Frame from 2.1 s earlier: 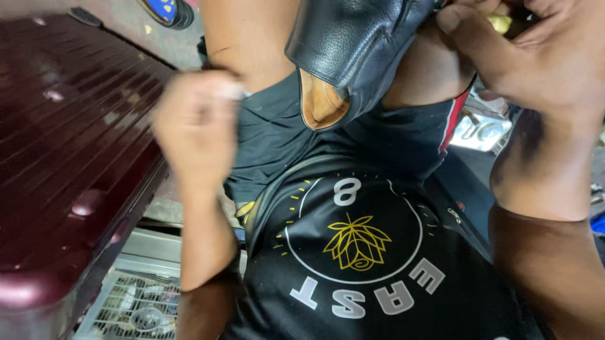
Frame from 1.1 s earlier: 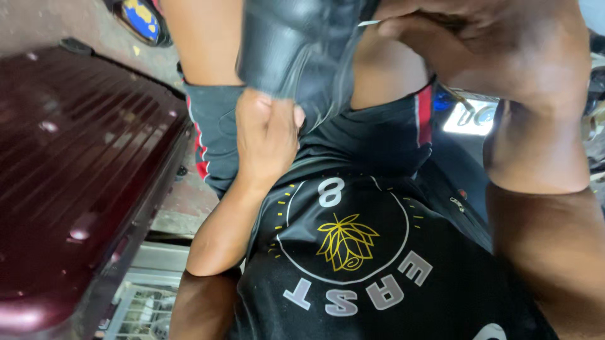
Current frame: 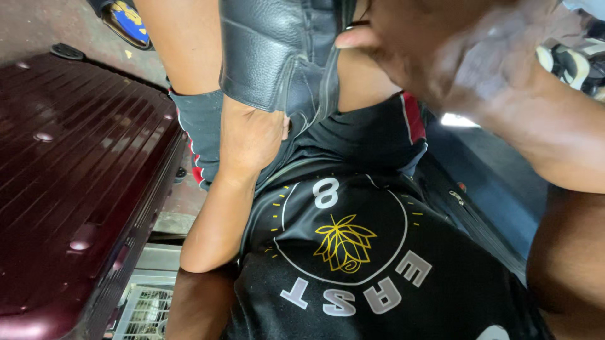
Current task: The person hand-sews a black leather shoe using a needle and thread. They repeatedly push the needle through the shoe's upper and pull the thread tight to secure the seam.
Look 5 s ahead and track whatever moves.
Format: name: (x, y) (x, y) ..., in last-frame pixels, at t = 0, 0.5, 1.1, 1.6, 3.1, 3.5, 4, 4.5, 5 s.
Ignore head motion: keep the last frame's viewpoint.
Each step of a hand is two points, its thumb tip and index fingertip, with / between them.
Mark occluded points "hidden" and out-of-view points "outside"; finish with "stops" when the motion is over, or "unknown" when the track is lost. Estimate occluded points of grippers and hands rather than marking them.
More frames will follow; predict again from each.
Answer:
black leather shoe: (282, 49) (285, 52) (278, 53) (271, 48) (227, 33) (228, 30) (268, 41) (281, 48) (281, 53)
sewing awl with yellowish handle: (357, 25) hidden hidden hidden hidden hidden (438, 41) (380, 40) (396, 22)
black sewing thread: (363, 13) hidden hidden (363, 12) (344, 72) (349, 35) (373, 21) (358, 51) (370, 31)
left hand: (280, 91)/(283, 98) (281, 102)/(289, 101) (277, 102)/(285, 99) (234, 125)/(220, 113) (341, 105)/(297, 7) (342, 103)/outside (223, 127)/(225, 112) (229, 118)/(218, 142) (258, 109)/(238, 96)
right hand: (350, 48)/outside (365, 50)/outside (346, 36)/outside (433, 102)/(434, 31) unknown

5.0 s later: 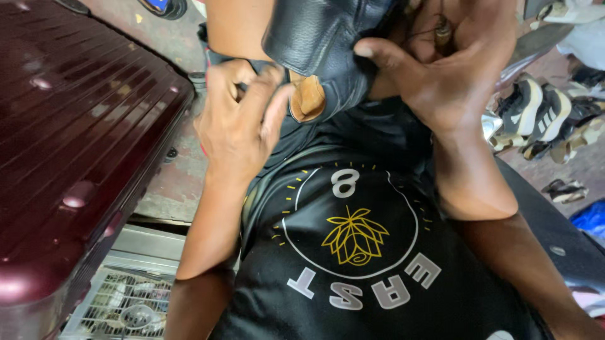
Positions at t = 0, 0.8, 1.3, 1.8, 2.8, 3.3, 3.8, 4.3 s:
black leather shoe: (326, 40) (332, 28) (323, 36) (314, 26) (307, 29) (303, 28) (299, 29) (318, 28)
sewing awl with yellowish handle: (441, 30) (442, 27) (432, 28) (425, 54) (400, 37) (433, 74) (439, 68) (397, 12)
black sewing thread: (416, 34) (425, 19) (407, 26) (387, 34) (379, 33) (375, 32) (391, 35) (405, 22)
left hand: (285, 94)/(271, 77) (186, 115)/(182, 148) (311, 81)/(307, 76) (291, 81)/(292, 60) (305, 89)/(310, 66) (325, 63)/(316, 29) (323, 66)/(312, 37) (344, 70)/(339, 51)
right hand: (373, 56)/(431, 1) (371, 45)/outside (370, 63)/outside (357, 68)/outside (389, 36)/(409, 34) (430, 64)/(422, 48) (417, 40)/(404, 23) (425, 25)/(421, 14)

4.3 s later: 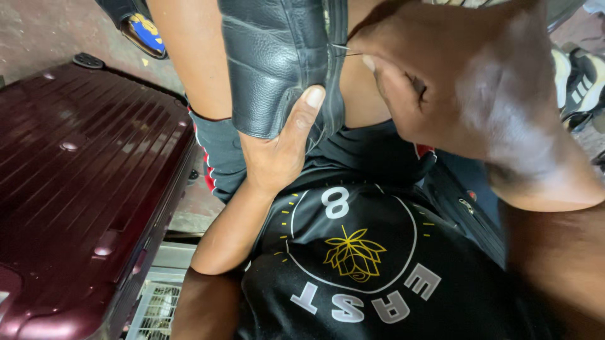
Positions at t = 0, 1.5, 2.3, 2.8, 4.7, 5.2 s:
black leather shoe: (284, 64) (310, 60) (295, 66) (286, 65) (248, 64) (289, 73)
sewing awl with yellowish handle: (344, 47) (438, 39) (361, 53) (434, 12) hidden (481, 53)
black sewing thread: (354, 55) hidden (363, 66) (374, 37) (360, 101) (392, 45)
left hand: (316, 97)/(309, 80) (276, 117)/(289, 127) (290, 118)/(293, 101) (289, 122)/(297, 113) (364, 126)/(313, 42) (258, 130)/(214, 87)
right hand: (374, 54)/(367, 46) (402, 39)/(401, 37) (384, 91)/(389, 61) (435, 42)/(468, 0) unknown

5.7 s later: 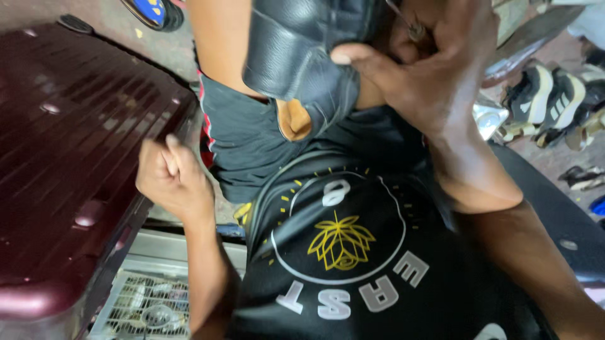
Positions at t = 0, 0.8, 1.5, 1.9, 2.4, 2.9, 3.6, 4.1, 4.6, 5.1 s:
black leather shoe: (307, 49) (302, 45) (308, 43) (307, 49) (299, 45) (303, 48) (304, 35) (290, 38) (300, 39) (298, 39)
sewing awl with yellowish handle: (415, 31) (426, 51) (428, 16) (425, 15) (416, 38) (437, 31) (472, 18) (428, 70) (379, 21) (441, 18)
black sewing thread: (406, 25) (391, 22) hidden hidden (365, 27) hidden hidden (361, 23) outside hidden
left hand: (178, 136)/(179, 169) (284, 88)/(296, 85) (171, 136)/(172, 146) (295, 88)/(292, 85) (275, 85)/(285, 76) (290, 98)/(303, 79) (308, 122)/(314, 73) (291, 84)/(281, 47) (308, 93)/(309, 63) (316, 93)/(319, 63)
right hand: (343, 59)/outside (384, 90)/outside (354, 55)/(397, 17) (352, 37)/(394, 11) (385, 52)/(402, 45) (378, 33)/(394, 38) outside (403, 49)/(395, 30) (426, 42)/(409, 25) (389, 27)/(398, 19)

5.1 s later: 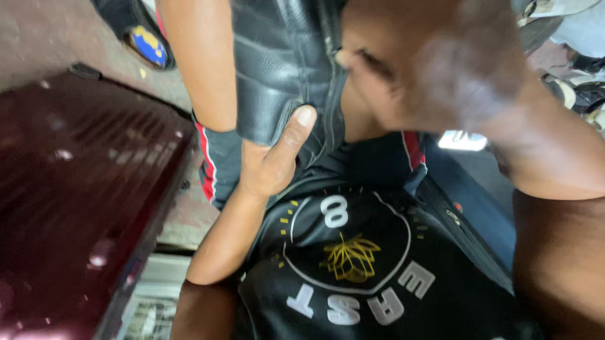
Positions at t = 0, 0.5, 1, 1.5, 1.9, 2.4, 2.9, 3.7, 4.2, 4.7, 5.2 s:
black leather shoe: (287, 74) (329, 75) (332, 76) (304, 67) (290, 70) (290, 74) (292, 77) (336, 73) (283, 49) (267, 51) (302, 79)
sewing awl with yellowish handle: (409, 49) (459, 40) (460, 34) (448, 47) (357, 44) (353, 55) (375, 66) (411, 84) (417, 70) (424, 54) (427, 58)
black sewing thread: hidden hidden hidden (371, 52) (359, 55) (370, 49) (383, 42) (381, 71) (379, 93) (363, 86) (393, 60)
left hand: (307, 118)/(309, 92) (120, 152)/(93, 145) (254, 150)/(247, 152) (286, 112)/(294, 110) (276, 108)/(277, 98) (283, 119)/(281, 97) (271, 155)/(281, 138) (311, 80)/(299, 25) (375, 119)/(338, 22) (367, 120)/(334, 26) (270, 136)/(243, 134)
right hand: (365, 60)/(372, 52) (418, 43)/(424, 44) (431, 42)/(432, 47) (417, 59)/(415, 60) (415, 59)/(410, 54) (390, 73)/(399, 51) unknown

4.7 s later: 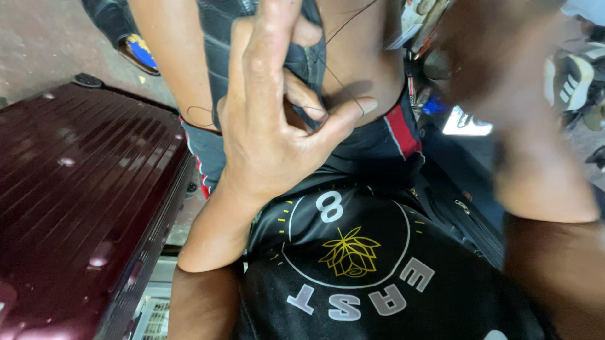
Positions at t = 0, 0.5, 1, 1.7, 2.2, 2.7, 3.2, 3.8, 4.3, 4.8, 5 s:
black leather shoe: (236, 47) (282, 74) (287, 70) outside (270, 25) (262, 52) (225, 60) (240, 69) (259, 57) (259, 61) (246, 66)
sewing awl with yellowish handle: (402, 38) (404, 41) (382, 17) outside outside (346, 9) (301, 39) (329, 60) (323, 56) outside (344, 30)
black sewing thread: (338, 76) (370, 46) (208, 119) hidden hidden hidden hidden hidden hidden hidden (323, 6)
left hand: (346, 110)/(288, 14) (255, 134)/(228, 133) (236, 139)/(208, 136) (189, 131)/(169, 112) (167, 153)/(166, 185) (170, 181)/(156, 178) (228, 122)/(238, 107) (246, 117)/(230, 101) (273, 119)/(271, 95) (270, 139)/(263, 91) (254, 119)/(246, 79)
right hand: (374, 50)/(405, 36) (357, 76)/(390, 45) (328, 53)/(366, 22) (291, 41)/outside (302, 7)/outside (294, 46)/outside (249, 72)/outside (297, 77)/(314, 45) (279, 42)/(306, 45) outside (370, 38)/(347, 23)

